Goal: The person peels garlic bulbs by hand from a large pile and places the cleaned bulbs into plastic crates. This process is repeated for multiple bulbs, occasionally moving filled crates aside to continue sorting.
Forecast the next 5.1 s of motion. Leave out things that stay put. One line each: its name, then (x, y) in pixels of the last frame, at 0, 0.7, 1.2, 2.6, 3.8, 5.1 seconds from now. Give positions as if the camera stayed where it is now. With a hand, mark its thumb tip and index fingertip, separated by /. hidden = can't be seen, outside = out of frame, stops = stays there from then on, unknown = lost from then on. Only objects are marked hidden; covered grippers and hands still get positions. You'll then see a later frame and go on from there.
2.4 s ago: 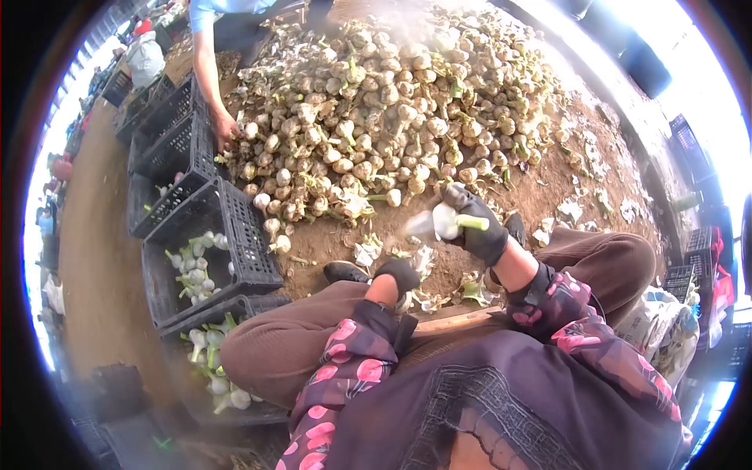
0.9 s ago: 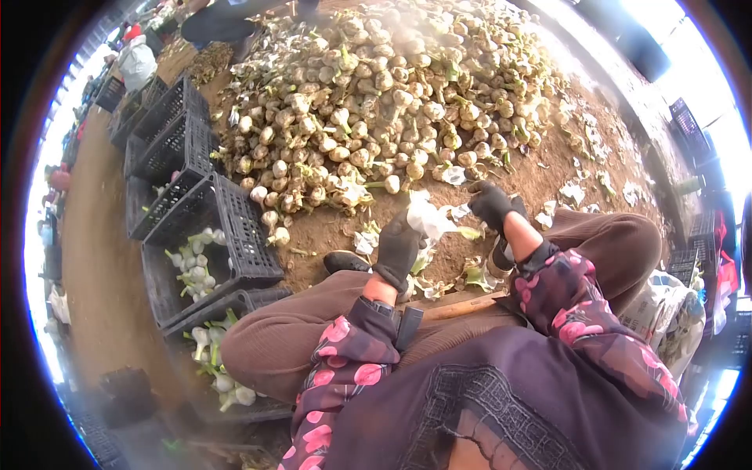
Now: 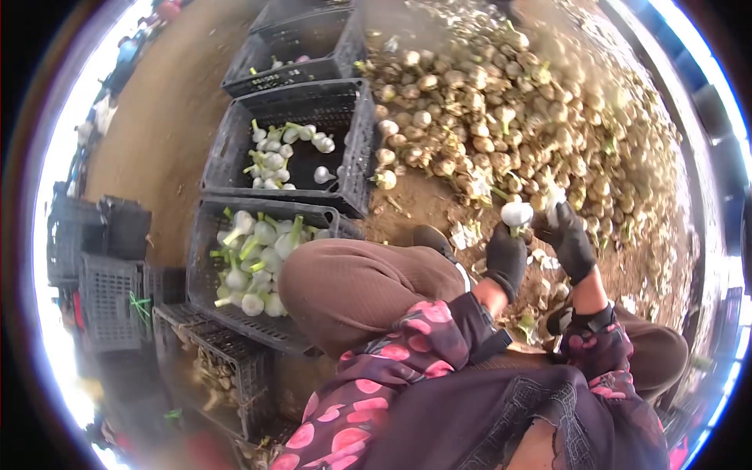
garlic bulb: (516, 214) (348, 132) (348, 132) hidden hidden hidden
garlic bulb with green stem: hidden hidden (460, 146) (545, 217) (558, 240) (549, 235)
left hand: (517, 236)/(520, 222) (510, 253)/(524, 249) (519, 232)/(500, 214) (532, 216)/(532, 209) (529, 255)/(519, 229) (540, 251)/(542, 221)
right hand: (551, 214)/(541, 208) (389, 186)/(384, 182) (473, 146)/(469, 135) (543, 236)/(556, 201) (569, 233)/(559, 230) (560, 234)/(564, 242)

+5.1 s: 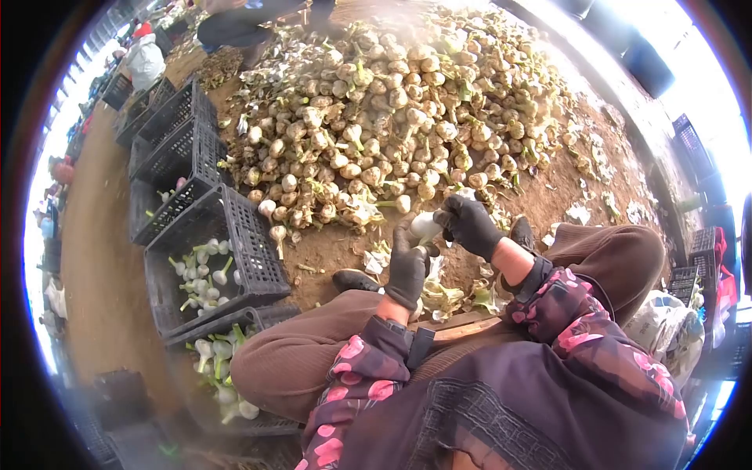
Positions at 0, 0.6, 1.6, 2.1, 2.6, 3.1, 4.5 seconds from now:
garlic bulb with green stem: (425, 224) (424, 226) (423, 232) (322, 228) (246, 265) (246, 265) hidden
pinkish garlic bulb: (267, 208) (267, 208) (267, 208) (267, 208) (254, 199) (319, 185) (417, 219)
left hand: (426, 243)/(414, 215) (433, 247)/(428, 221) (421, 246)/(436, 249) (395, 235)/(393, 231) (412, 233)/(418, 230) (372, 226)/(372, 225) (399, 221)/(413, 220)
right hand: (435, 217)/(446, 220) (451, 190)/(445, 202) (434, 197)/(435, 189) (319, 225)/(323, 223) (262, 216)/(253, 198) (308, 184)/(307, 176) (420, 233)/(417, 204)

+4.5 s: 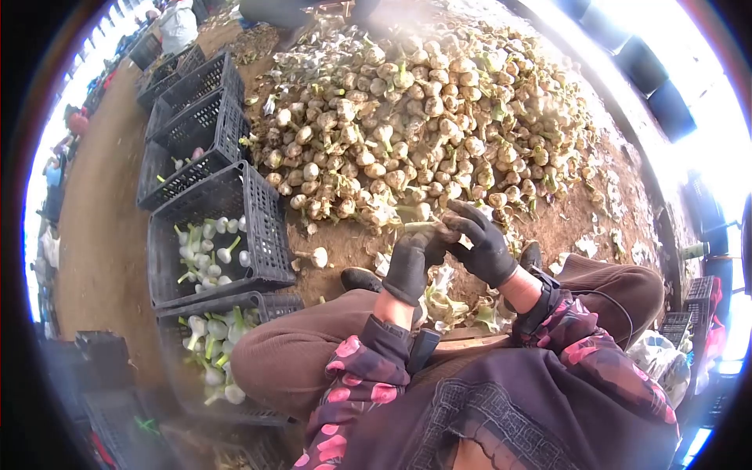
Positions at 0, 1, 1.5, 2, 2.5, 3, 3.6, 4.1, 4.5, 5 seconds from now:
pinkish garlic bulb: (444, 229) (447, 230) (446, 234) (473, 237) (450, 234) (446, 240) (447, 243) (449, 242) (464, 276) (437, 238)
left hand: (427, 229)/(441, 230) (430, 234)/(429, 217) (435, 248)/(444, 226) (440, 274)/(438, 269) (459, 247)/(449, 217) (457, 266)/(435, 226) (453, 264)/(438, 231) (462, 268)/(460, 226) (476, 279)/(483, 261) (443, 255)/(442, 240)
right hand: (447, 244)/(450, 215) (452, 245)/(454, 220) (457, 214)/(445, 217) (476, 215)/(469, 217) (471, 226)/(461, 220) (458, 242)/(465, 242) (457, 245)/(463, 247) (487, 211)/(485, 218) (507, 195)/(501, 198) (432, 236)/(422, 224)

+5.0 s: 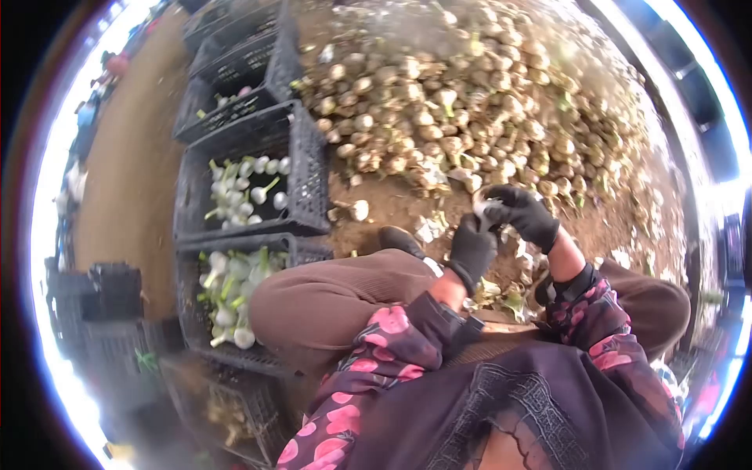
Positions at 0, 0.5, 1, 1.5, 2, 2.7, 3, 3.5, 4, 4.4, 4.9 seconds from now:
pinkish garlic bulb: (489, 211) (252, 166) hidden hidden hidden hidden hidden hidden hidden hidden hidden
garlic bulb with long stem: (358, 210) (353, 204) (443, 175) (499, 217) (516, 209) (509, 213) (503, 217) (509, 216) (520, 210) (504, 222) (510, 212)
left hand: (494, 229)/(495, 215) (441, 197)/(427, 172) (449, 188)/(442, 182) (488, 211)/(493, 204) (506, 216)/(509, 201) (497, 216)/(503, 202) (491, 215)/(497, 199) (497, 225)/(513, 203) (505, 218)/(503, 213) (477, 224)/(480, 221) (489, 231)/(486, 216)
right hand: (488, 207)/(479, 193) (344, 202)/(345, 194) (437, 189)/(440, 162) (499, 239)/(510, 201) (516, 225)/(527, 190) (511, 228)/(522, 195) (508, 226)/(514, 197) (512, 211)/(505, 212) (529, 199)/(521, 200) (528, 207)/(512, 206) (528, 215)/(524, 198)

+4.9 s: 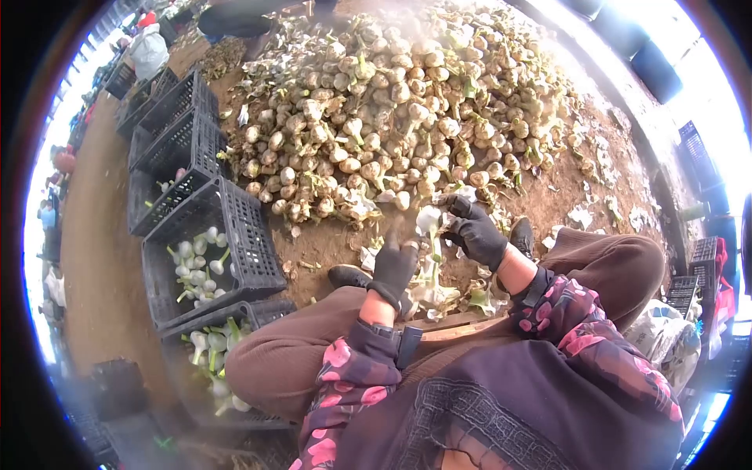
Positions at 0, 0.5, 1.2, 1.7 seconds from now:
garlic bulb with long stem: (431, 221) (427, 209) (417, 224) (411, 232)
left hand: (415, 247)/(412, 232) (424, 240)/(423, 223) (425, 244)/(412, 209) (426, 248)/(407, 215)
right hand: (444, 220)/(436, 204) (441, 212)/(433, 196) (433, 221)/(426, 209) (429, 236)/(433, 230)

